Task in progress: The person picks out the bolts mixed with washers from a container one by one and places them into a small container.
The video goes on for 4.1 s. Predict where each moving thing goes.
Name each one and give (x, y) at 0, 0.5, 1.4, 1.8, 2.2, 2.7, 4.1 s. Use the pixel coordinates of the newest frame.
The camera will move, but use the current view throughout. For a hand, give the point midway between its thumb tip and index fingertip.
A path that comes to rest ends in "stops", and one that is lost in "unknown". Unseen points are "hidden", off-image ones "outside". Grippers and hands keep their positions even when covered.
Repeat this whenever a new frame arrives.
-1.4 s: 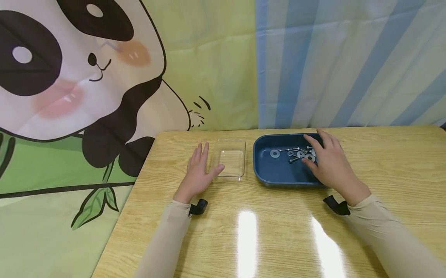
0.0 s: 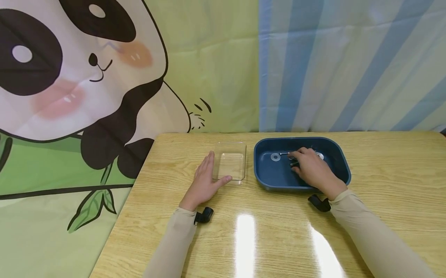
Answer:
thick silver bolt: (293, 163) (293, 164) (295, 166) (293, 165) (291, 163) (288, 160) (274, 158)
right hand: (290, 163) (291, 166) (293, 168) (292, 165) (290, 164) (287, 162) (271, 160)

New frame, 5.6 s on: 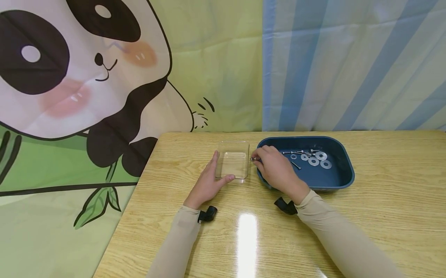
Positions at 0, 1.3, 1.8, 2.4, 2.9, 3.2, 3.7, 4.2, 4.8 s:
thick silver bolt: (255, 159) (240, 162) (238, 165) (239, 166) stops
right hand: (252, 162) (237, 163) (235, 165) (235, 166) (237, 165) (241, 163) (248, 162) (256, 162) (268, 161)

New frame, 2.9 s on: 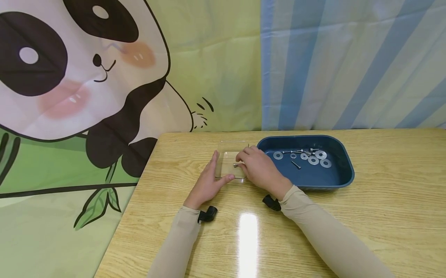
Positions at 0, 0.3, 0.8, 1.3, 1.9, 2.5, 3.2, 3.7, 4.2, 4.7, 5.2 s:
right hand: (237, 164) (240, 163) (247, 162) (255, 161) (268, 160) (279, 160) (288, 161) (292, 162) stops

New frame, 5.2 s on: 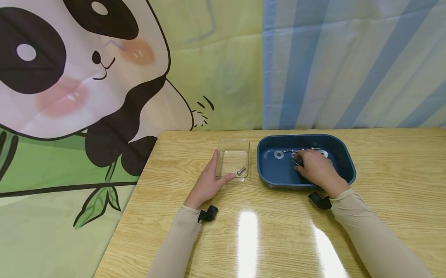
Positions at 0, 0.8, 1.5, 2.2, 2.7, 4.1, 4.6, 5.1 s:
thin silver bolt: (295, 162) (295, 163) (295, 164) (295, 160) (291, 157) (282, 154) (276, 154) (268, 153)
right hand: (294, 164) (295, 167) (297, 166) (297, 161) (294, 159) (282, 156) (276, 156) (269, 156)

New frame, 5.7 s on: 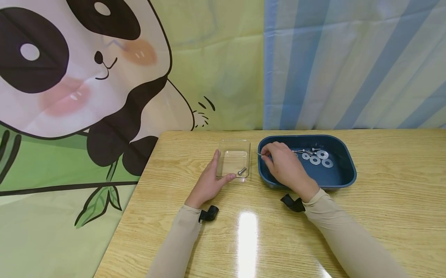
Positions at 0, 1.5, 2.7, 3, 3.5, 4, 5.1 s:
thin silver bolt: (261, 154) (242, 160) (244, 165) (241, 169) stops
right hand: (261, 157) (241, 163) (241, 166) (242, 165) (245, 165) (253, 162) (273, 159)

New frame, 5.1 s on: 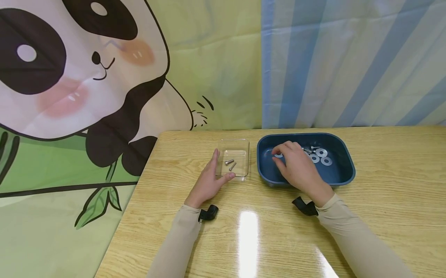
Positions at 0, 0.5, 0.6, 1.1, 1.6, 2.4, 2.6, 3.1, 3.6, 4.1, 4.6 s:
right hand: (272, 158) (281, 156) (283, 156) (292, 155) (300, 154) (304, 153) (304, 152) (305, 152) (306, 154) (308, 157) (308, 158)

